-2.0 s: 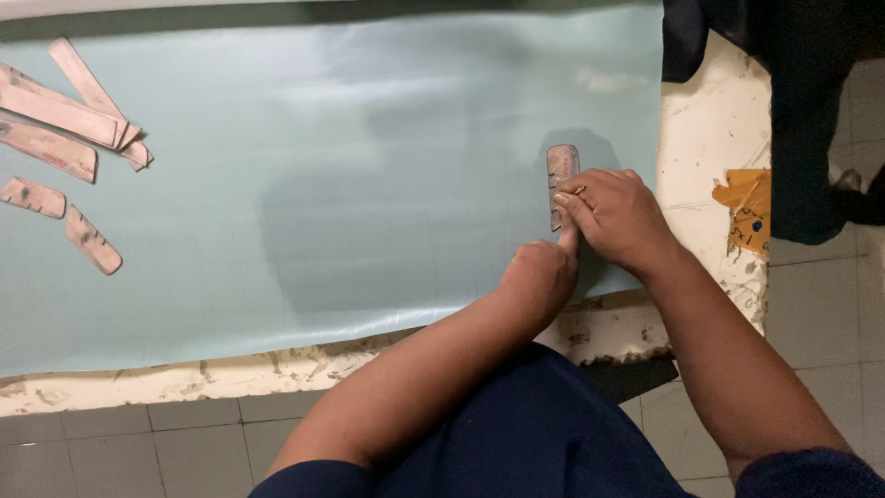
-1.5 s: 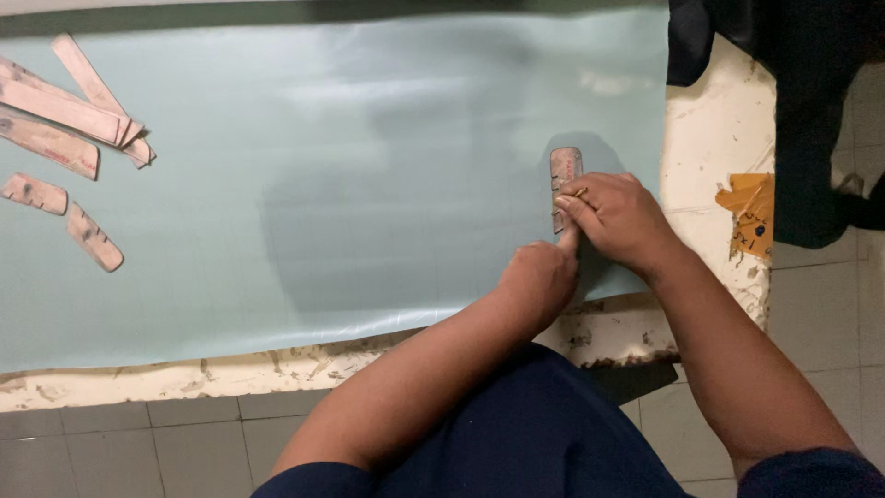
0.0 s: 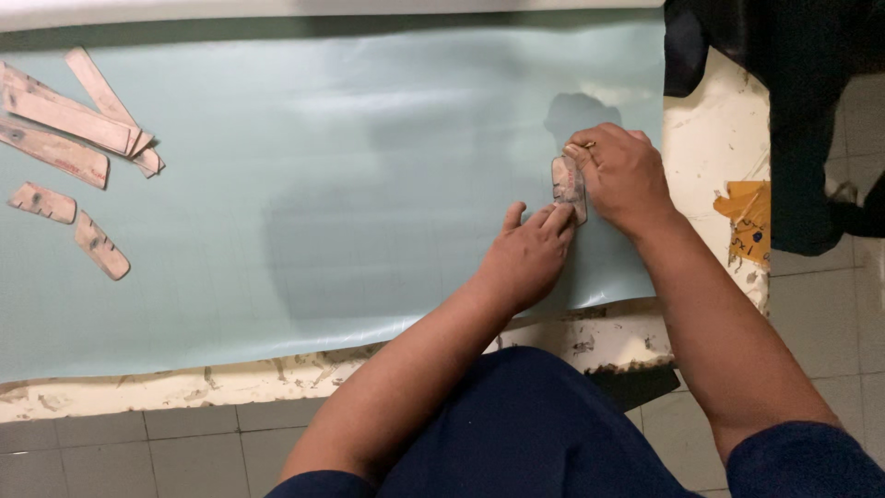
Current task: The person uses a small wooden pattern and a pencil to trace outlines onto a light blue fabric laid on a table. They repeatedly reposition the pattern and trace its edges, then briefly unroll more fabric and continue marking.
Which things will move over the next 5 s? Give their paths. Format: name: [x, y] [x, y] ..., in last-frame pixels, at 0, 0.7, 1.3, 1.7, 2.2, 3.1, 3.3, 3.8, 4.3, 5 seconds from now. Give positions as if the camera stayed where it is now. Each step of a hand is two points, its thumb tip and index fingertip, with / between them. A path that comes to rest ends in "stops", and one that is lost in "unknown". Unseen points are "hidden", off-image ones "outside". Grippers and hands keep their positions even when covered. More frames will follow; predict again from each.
small notched wooden pattern: [568, 191] [567, 189] [566, 190] [567, 191] [568, 193] [602, 179] [605, 182] stops
thin gold marking pencil: [586, 145] [614, 222] [604, 206] [607, 202] [597, 206] [633, 216] [632, 219] [633, 225] [628, 231] [625, 235]
left hand: [556, 247]/[568, 221] [528, 235]/[569, 224] [525, 240]/[564, 220] [522, 242]/[563, 222] [526, 239]/[548, 199] [520, 242]/[544, 212] [517, 246]/[542, 214] [518, 246]/[544, 214] [550, 257]/[583, 224] [555, 264]/[591, 218]
right hand: [573, 148]/[574, 143] [601, 221]/[598, 218] [598, 205]/[594, 199] [598, 195]/[589, 197] [569, 196]/[578, 197] [609, 214]/[625, 202] [607, 215]/[625, 209] [607, 218]/[621, 208] [605, 220]/[621, 211] [605, 221]/[616, 221]

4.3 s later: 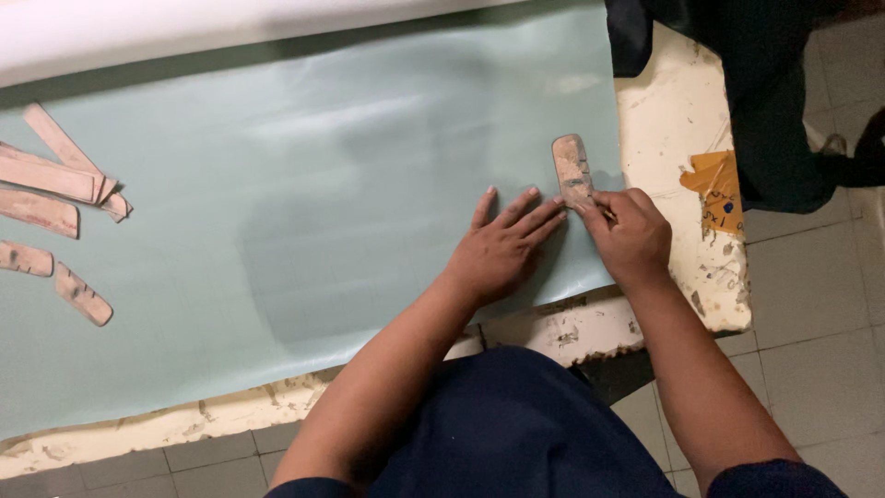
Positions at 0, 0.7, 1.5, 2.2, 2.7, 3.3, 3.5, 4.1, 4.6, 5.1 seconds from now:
thin gold marking pencil: [607, 214] [604, 218] [605, 175] [578, 134] [614, 157] [617, 182] [610, 176] [620, 204] [609, 218] [620, 192]
left hand: [532, 250]/[561, 213] [539, 256]/[568, 206] [569, 274]/[573, 227] [566, 257]/[576, 228] [572, 249]/[582, 210] [565, 247]/[583, 206] [563, 246]/[586, 204] [550, 230]/[579, 203] [526, 213]/[571, 209] [538, 225]/[568, 199]
right hand: [582, 206]/[598, 195] [582, 207]/[594, 206] [595, 177]/[597, 171] [562, 140]/[567, 134] [599, 156]/[604, 151] [606, 179]/[611, 174] [606, 176]/[607, 171] [614, 205]/[616, 199] [606, 218]/[611, 212] [616, 191]/[616, 186]

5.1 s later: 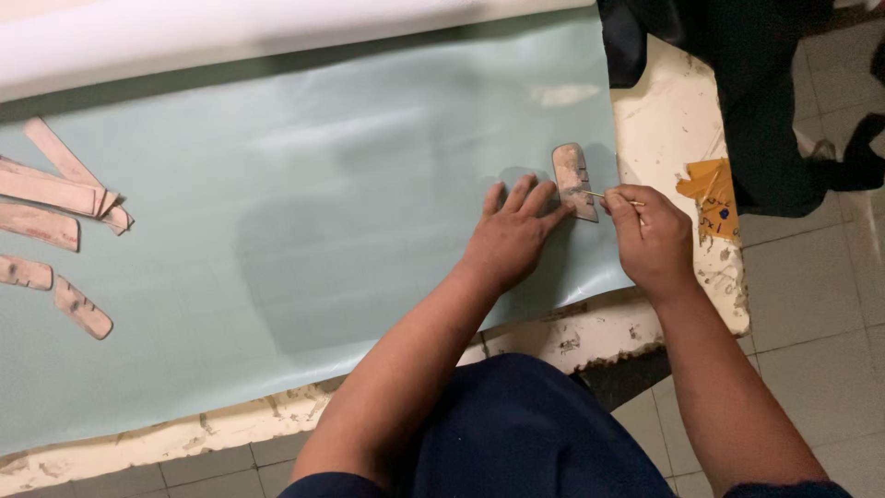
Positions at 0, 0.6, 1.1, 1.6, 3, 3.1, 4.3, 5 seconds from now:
small notched wooden pattern: [574, 181] [574, 179] [573, 172] [576, 161] [614, 182] [619, 183] outside [565, 104]
thin gold marking pencil: [617, 199] [612, 182] [593, 192] [540, 264] [631, 192] [639, 192] outside [600, 140]
left hand: [536, 233]/[566, 206] [528, 229]/[563, 206] [385, 284]/[376, 251] [373, 289]/[364, 257] unknown
right hand: [613, 199]/[613, 193] [614, 180]/[607, 180] [575, 214]/[594, 182] [532, 279]/[535, 251] [600, 202]/[622, 198] [603, 203]/[629, 199] outside [585, 123]/[591, 122]

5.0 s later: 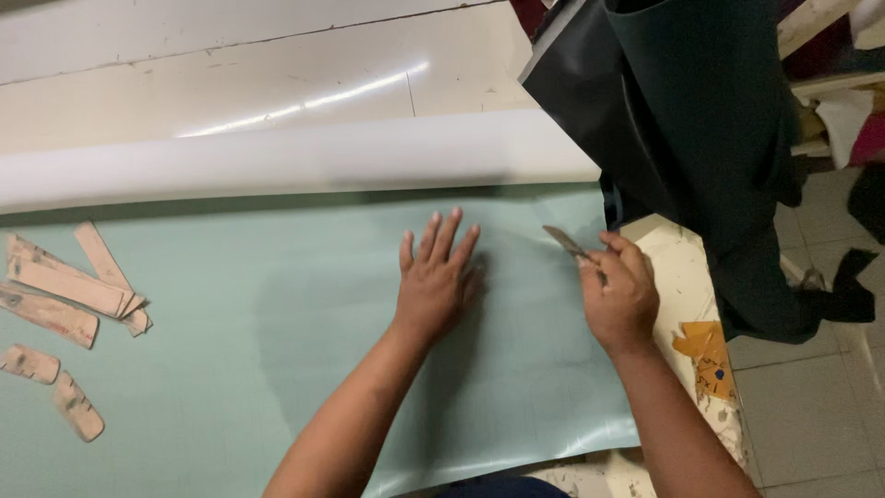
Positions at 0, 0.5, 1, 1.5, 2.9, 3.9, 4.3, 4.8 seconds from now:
small notched wooden pattern: [570, 245] [550, 279] [579, 285] [631, 158] [633, 277] [635, 267] [573, 244] [572, 243]
partly rolled light blue fabric: [318, 339] [317, 309] [327, 280] [356, 285] [340, 312] stops
left hand: [469, 278]/[471, 232] [476, 139]/[444, 77] [449, 71]/[434, 66] [387, 87]/[396, 91] [548, 456]/[568, 407] [534, 445]/[540, 430] [538, 446]/[538, 430] [539, 309]/[547, 271]
right hand: [587, 259]/[593, 257] [574, 287]/[574, 278] [585, 282]/[588, 275] [605, 176]/[599, 183] [638, 316]/[636, 270] [665, 272]/[673, 271] [586, 263]/[594, 264] [570, 282]/[593, 257]

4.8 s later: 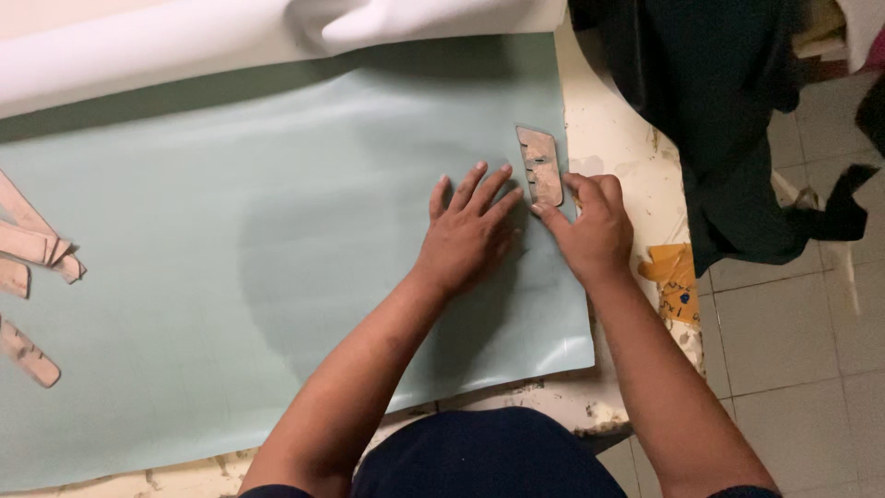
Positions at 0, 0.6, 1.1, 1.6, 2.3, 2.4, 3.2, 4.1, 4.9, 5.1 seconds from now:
thin gold marking pencil: hidden hidden [581, 202] [580, 202] [580, 201] [579, 202] hidden hidden [589, 150] [585, 128]
left hand: [507, 240]/[516, 198] [501, 222]/[507, 180] [490, 220]/[519, 193] [487, 220]/[517, 185] [485, 217]/[517, 185] [486, 217]/[518, 184] [496, 226]/[522, 175] [516, 207]/[520, 179] [531, 206]/[540, 176] [559, 213]/[546, 178]
right hand: [541, 209]/[567, 181] [544, 205]/[557, 183] [552, 202]/[551, 169] [552, 203]/[548, 174] [552, 203]/[554, 168] [549, 204]/[554, 168] [551, 202]/[550, 169] [554, 200]/[551, 166] [584, 163]/[577, 152] [566, 137]/[567, 129]

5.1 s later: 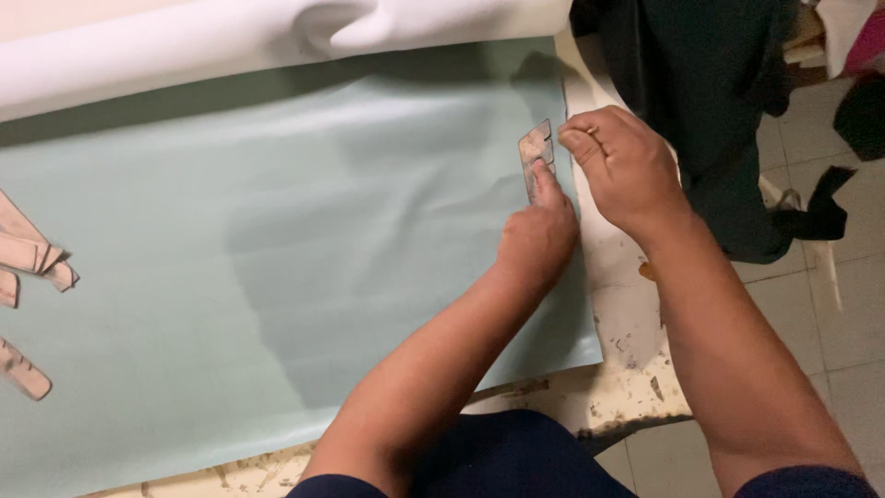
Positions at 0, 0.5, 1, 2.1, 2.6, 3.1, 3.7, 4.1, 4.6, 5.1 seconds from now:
thin gold marking pencil: [584, 131] [540, 159] [543, 119] [577, 127] [576, 152] [578, 174] [584, 187] [564, 204] [562, 182] [546, 170]
left hand: [556, 215]/[543, 181] [555, 232]/[555, 204] [541, 205]/[545, 188] [523, 208]/[538, 186] [521, 205]/[529, 189] [515, 198]/[533, 186] [508, 191]/[535, 181] [510, 191]/[536, 182] [519, 198]/[538, 180] [545, 231]/[542, 207]
right hand: [564, 140]/[565, 132] [528, 169]/[534, 168] [529, 124]/[534, 125] [560, 130]/[564, 126] [562, 155]/[564, 152] [570, 176]/[572, 170] [570, 191]/[574, 184] [552, 208]/[555, 199] [550, 180]/[554, 176] [533, 174]/[539, 173]

